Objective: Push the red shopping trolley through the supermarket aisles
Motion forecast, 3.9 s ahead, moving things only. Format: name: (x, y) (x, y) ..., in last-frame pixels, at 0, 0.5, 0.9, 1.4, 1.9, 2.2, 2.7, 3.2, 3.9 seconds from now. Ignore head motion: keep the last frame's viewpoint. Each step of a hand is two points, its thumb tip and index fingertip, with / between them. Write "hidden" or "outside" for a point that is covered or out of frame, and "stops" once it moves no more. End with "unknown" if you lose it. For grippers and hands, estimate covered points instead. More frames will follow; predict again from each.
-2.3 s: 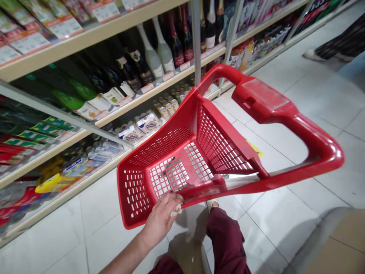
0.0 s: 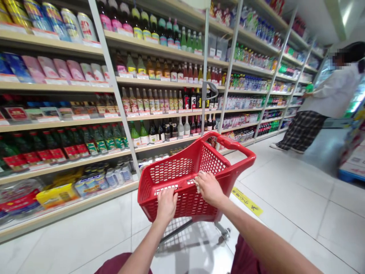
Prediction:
red shopping trolley: (187, 181) (188, 184) (188, 184) (188, 188) (195, 192) (197, 195) (203, 200) (203, 198) (213, 210)
small white cloth: (198, 183) (227, 169) (242, 163) (235, 174) (260, 174) (225, 191) (231, 199) (207, 203) (193, 224)
left hand: (175, 192)/(176, 193) (176, 198)/(177, 189) (176, 202)/(179, 190) (177, 212)/(180, 199) (180, 210)/(183, 200) (181, 212)/(185, 203) (178, 219)/(183, 206) (177, 219)/(183, 207) (192, 231)/(192, 205)
right hand: (204, 183)/(199, 178) (222, 175)/(218, 168) (235, 168)/(231, 163) (245, 175)/(238, 170) (255, 181)/(248, 175) (232, 197)/(223, 190) (230, 205)/(222, 197) (213, 210)/(206, 200) (204, 232)/(192, 207)

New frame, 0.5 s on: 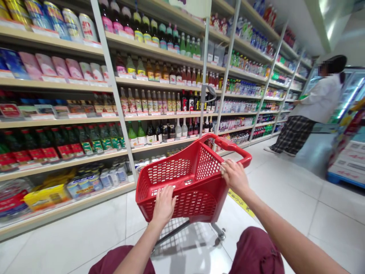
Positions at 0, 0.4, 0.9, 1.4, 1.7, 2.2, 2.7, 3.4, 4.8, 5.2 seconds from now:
red shopping trolley: (185, 183) (185, 183) (185, 186) (192, 190) (194, 193) (200, 198) (200, 196) (209, 206) (199, 181) (199, 181)
small white cloth: (224, 168) (238, 162) (231, 172) (254, 172) (221, 189) (226, 196) (203, 200) (190, 219) (180, 186) (156, 186)
left hand: (173, 196)/(175, 187) (174, 200)/(176, 188) (174, 210)/(178, 197) (177, 208)/(181, 198) (178, 210)/(183, 200) (175, 216)/(180, 204) (175, 216)/(180, 204) (189, 227)/(189, 201) (174, 184)/(177, 178) (153, 186)/(157, 179)
right hand: (218, 173)/(214, 167) (231, 166)/(227, 162) (240, 173)/(234, 168) (249, 178)/(243, 174) (228, 194)/(219, 187) (226, 201)/(218, 194) (209, 206)/(203, 197) (200, 228)/(189, 204) (195, 183)/(194, 182) (199, 182)/(197, 180)

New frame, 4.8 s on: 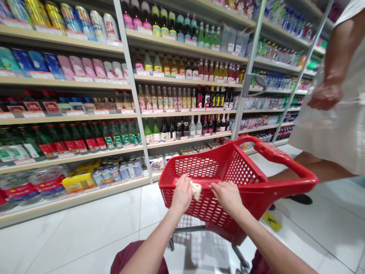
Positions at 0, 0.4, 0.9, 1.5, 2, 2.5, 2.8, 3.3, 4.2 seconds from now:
red shopping trolley: (217, 186) (217, 186) (215, 185) (214, 187) (197, 178) (171, 193) (160, 198) (157, 191) (157, 193)
small white cloth: (195, 190) (170, 186) (191, 184) (173, 184) (165, 184) (127, 209) (86, 230) (112, 215) (136, 198)
left hand: (188, 187)/(192, 179) (167, 186)/(171, 179) (183, 188)/(191, 182) (171, 187)/(177, 180) (161, 188)/(167, 180) (131, 208)/(140, 196) (101, 222)/(110, 209) (120, 211)/(128, 200) (136, 201)/(142, 189)
right hand: (213, 188)/(212, 187) (217, 187)/(214, 184) (216, 187)/(213, 184) (210, 191)/(209, 187) (198, 183)/(197, 181) (169, 194)/(169, 196) (158, 197)/(159, 198) (159, 193)/(158, 193) (157, 201)/(150, 190)

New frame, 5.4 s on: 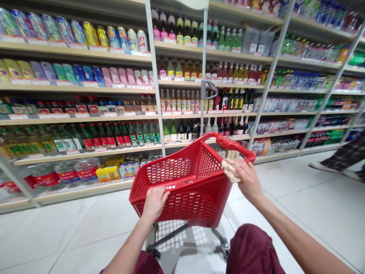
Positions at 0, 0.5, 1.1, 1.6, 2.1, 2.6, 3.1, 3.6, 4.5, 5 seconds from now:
red shopping trolley: (185, 186) (182, 181) (183, 185) (184, 183) (186, 185) (186, 185) (186, 185) (186, 185) (187, 186) (166, 193)
small white cloth: (230, 169) (236, 162) (218, 202) (190, 206) (157, 217) (138, 189) (129, 216) (128, 230) (130, 212) (124, 213)
left hand: (168, 192)/(167, 192) (164, 190)/(164, 191) (165, 190)/(164, 193) (165, 192)/(166, 190) (155, 210)/(160, 204) (120, 219)/(121, 211) (124, 221)/(125, 206) (133, 247)/(134, 240) (130, 207)/(133, 207) (109, 225)/(113, 232)
right hand: (238, 170)/(233, 164) (239, 172)/(236, 162) (226, 196)/(217, 192) (191, 206)/(185, 200) (163, 227)/(158, 201) (138, 209)/(126, 203) (140, 214)/(131, 206) (134, 246)/(124, 231) (139, 224)/(129, 224) (130, 241)/(120, 241)

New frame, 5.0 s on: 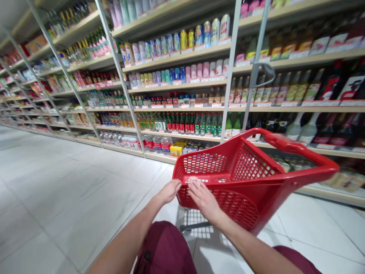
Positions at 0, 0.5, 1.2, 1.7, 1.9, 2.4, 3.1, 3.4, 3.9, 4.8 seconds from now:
red shopping trolley: (228, 183) (219, 178) (216, 176) (208, 170) (209, 172) (208, 173) (205, 167) (202, 164) (198, 161) (199, 160)
small white cloth: (193, 181) (199, 199) (210, 197) (214, 178) (215, 184) (231, 176) (255, 163) (240, 151) (237, 144) (226, 146)
left hand: (184, 184)/(184, 190) (177, 182)/(180, 184) (192, 178)/(195, 178) (185, 176)/(188, 175) (187, 180)/(191, 173) (196, 186)/(201, 172) (197, 185)/(200, 169) (195, 182)/(197, 167) (192, 180)/(192, 164) (190, 183)/(192, 165)
right hand: (195, 204)/(189, 199) (199, 206)/(193, 202) (211, 203)/(204, 199) (218, 198)/(209, 192) (217, 196)/(211, 192) (236, 191)/(227, 184) (264, 177)/(253, 169) (246, 158)/(238, 155) (233, 150)/(228, 148) (224, 152)/(220, 151)

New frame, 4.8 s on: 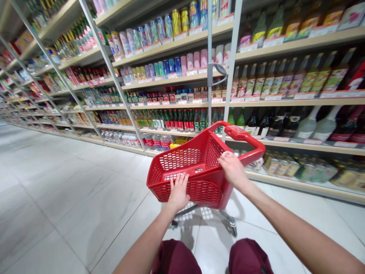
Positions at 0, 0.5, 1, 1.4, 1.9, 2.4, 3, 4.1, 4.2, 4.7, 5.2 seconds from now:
red shopping trolley: (195, 170) (192, 170) (196, 173) (196, 173) (196, 173) (198, 176) (191, 178) (186, 180) (185, 182) (182, 184) (180, 181)
small white cloth: (225, 156) (205, 166) (213, 163) (207, 167) (186, 178) (173, 186) (163, 194) (134, 203) (151, 199) (166, 191) (156, 191)
left hand: (184, 197)/(187, 176) (184, 199)/(187, 176) (173, 202)/(175, 181) (171, 206)/(173, 183) (190, 186)/(193, 174) (159, 195)/(168, 185) (163, 200)/(165, 186) (135, 209)/(140, 195) (144, 206)/(151, 191) (154, 202)/(161, 188) (150, 199)/(157, 186)
right hand: (222, 164)/(217, 162) (207, 172)/(201, 170) (210, 173)/(203, 169) (203, 178)/(196, 172) (185, 174)/(187, 161) (196, 183)/(196, 176) (191, 187)/(191, 181) (193, 185)/(196, 180) (193, 184)/(196, 181) (189, 186)/(194, 182) (190, 183)/(194, 179)

